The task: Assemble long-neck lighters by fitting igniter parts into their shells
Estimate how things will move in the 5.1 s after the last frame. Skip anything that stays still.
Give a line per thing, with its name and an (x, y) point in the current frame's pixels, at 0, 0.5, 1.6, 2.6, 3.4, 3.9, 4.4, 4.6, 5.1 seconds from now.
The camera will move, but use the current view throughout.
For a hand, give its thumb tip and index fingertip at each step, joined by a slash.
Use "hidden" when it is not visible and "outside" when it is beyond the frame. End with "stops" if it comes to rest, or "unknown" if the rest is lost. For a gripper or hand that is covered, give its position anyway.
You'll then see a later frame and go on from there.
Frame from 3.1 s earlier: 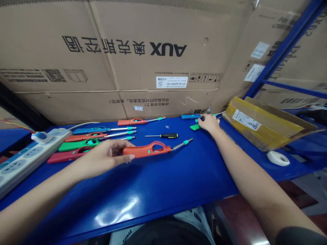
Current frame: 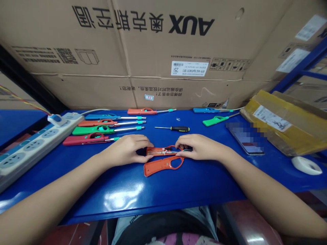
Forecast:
orange lighter shell half (base): (161, 151) (166, 146) (167, 144) (168, 147) (163, 153) (169, 157) (166, 164) (167, 163) (167, 160)
orange lighter shell half (cover): (162, 165) (162, 165) (162, 165) (162, 165) (166, 166) (170, 143) (172, 149) (171, 149) (166, 145)
metal lighter neck with igniter wires: (184, 149) (176, 140) stops
small clear gas tank: (156, 150) (159, 139) (162, 138) stops
left hand: (152, 156)/(154, 151) (155, 149)/(157, 139) (157, 148)/(161, 141) (155, 152)/(159, 147) (155, 151)/(159, 148) (155, 156)/(160, 154) (154, 159)/(155, 159) (156, 169)/(159, 159) (157, 166)/(164, 159)
right hand: (178, 154)/(177, 151) (180, 141)/(178, 139) (177, 146)/(175, 143) (179, 150)/(172, 138) (179, 180)/(176, 161) (181, 151)/(181, 141) (184, 158)/(183, 148) (179, 158)/(179, 149) (182, 145)/(182, 138)

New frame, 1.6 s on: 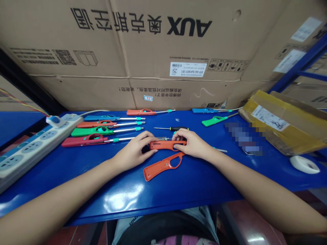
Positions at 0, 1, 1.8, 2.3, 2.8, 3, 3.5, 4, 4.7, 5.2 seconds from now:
orange lighter shell half (base): (167, 145) (168, 148) (162, 154) (168, 158) (166, 164) (166, 164) (167, 161) stops
orange lighter shell half (cover): (162, 166) (162, 166) (165, 167) (169, 143) (172, 150) (170, 149) (166, 145) (165, 134) stops
metal lighter neck with igniter wires: (217, 149) (217, 149) (217, 149) (217, 149) (217, 149) (217, 149) (217, 149) (190, 136) (189, 154) (192, 153)
small clear gas tank: (161, 139) (161, 139) (161, 139) (161, 139) (161, 139) (161, 139) (161, 139) (161, 138) (163, 151) (162, 152)
left hand: (156, 149)/(161, 142) (155, 152)/(158, 148) (154, 152)/(159, 148) (154, 157)/(159, 154) (153, 160)/(155, 160) (156, 169)/(159, 160) (156, 167)/(164, 160) (162, 138)/(161, 136) (163, 153)/(165, 150) (161, 168)/(159, 160)
right hand: (177, 147)/(174, 143) (179, 151)/(172, 139) (179, 181)/(175, 161) (180, 151)/(180, 141) (183, 159)/(183, 149) (178, 159)/(178, 149) (182, 146)/(181, 138) (193, 138)/(193, 139) (197, 154)/(195, 154) (182, 137)/(183, 138)

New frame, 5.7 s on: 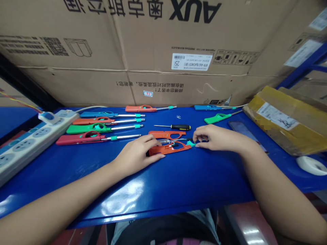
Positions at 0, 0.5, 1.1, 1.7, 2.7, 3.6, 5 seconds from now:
metal lighter neck with igniter wires: (199, 140) (191, 138) (191, 129) (193, 126) (196, 128) (189, 158) (191, 167)
small clear gas tank: (162, 142) (160, 141) (162, 144) (177, 140) (177, 152) (154, 145) (162, 150)
left hand: (163, 156)/(161, 148) (155, 141)/(155, 140) (158, 142)/(159, 137) (166, 154)/(169, 138) (170, 161)/(174, 143) (154, 149)/(161, 145) (162, 153)/(167, 148)
right hand: (200, 145)/(197, 146) (197, 138)/(196, 140) (195, 134)/(196, 131) (194, 132)/(196, 128) (197, 133)/(199, 129) (196, 160)/(198, 161) (174, 152)/(173, 153)

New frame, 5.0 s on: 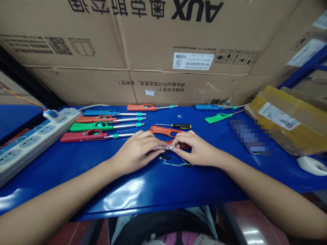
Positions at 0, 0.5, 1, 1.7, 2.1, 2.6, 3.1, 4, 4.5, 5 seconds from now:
metal lighter neck with igniter wires: (187, 165) (187, 165) (187, 165) (187, 165) (187, 165) (187, 165) (187, 165) (189, 163) (194, 158) (188, 142)
small clear gas tank: (162, 148) (166, 147) (166, 144) (164, 148) (165, 147) (165, 147) (166, 149) (166, 149) (158, 149) (156, 149)
left hand: (162, 151)/(168, 146) (162, 151)/(168, 145) (157, 152)/(162, 140) (163, 154)/(166, 147) (162, 146)/(166, 144) (160, 146)/(166, 144) (163, 147)/(167, 143) (163, 150)/(170, 147) (156, 154)/(164, 145) (160, 155)/(166, 145)
right hand: (174, 150)/(173, 151) (177, 152)/(170, 145) (175, 143)/(169, 138) (170, 149)/(169, 148) (172, 146)/(170, 144) (173, 144)/(172, 142) (173, 148)/(173, 145) (172, 172)/(173, 160) (196, 162)/(196, 157) (188, 143)/(187, 146)

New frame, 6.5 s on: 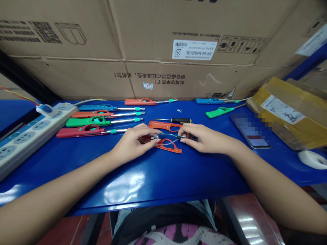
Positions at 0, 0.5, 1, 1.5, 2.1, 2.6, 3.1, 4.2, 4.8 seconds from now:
orange lighter shell half (base): (166, 146) (164, 154) (162, 157) stops
metal lighter neck with igniter wires: (183, 137) (180, 139) (177, 139) (179, 135) (178, 135) (177, 136) (177, 137) (177, 138) (175, 142)
left hand: (159, 139)/(161, 134) (163, 143)/(165, 134) (161, 141)/(165, 139) (161, 140)/(165, 137) (159, 140)/(165, 138) (159, 140)/(166, 139) (157, 140)/(169, 140) (163, 143)/(167, 140) (166, 147)/(170, 144)
right hand: (182, 140)/(179, 140) (178, 142)/(176, 140) (176, 141)/(173, 141) (175, 138)/(173, 138) (176, 138)/(170, 136) (176, 139)/(170, 138) (176, 141)/(171, 141) (176, 141)/(168, 139) (171, 146)/(173, 143)

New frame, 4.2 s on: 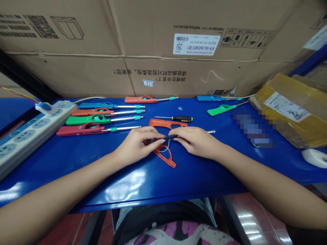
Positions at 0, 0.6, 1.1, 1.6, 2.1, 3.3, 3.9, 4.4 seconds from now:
right hand: (177, 139)/(168, 137) (172, 144)/(174, 142) (174, 142)/(171, 141) (174, 140)/(171, 139) (176, 140)/(171, 139) (173, 142)/(169, 143) stops

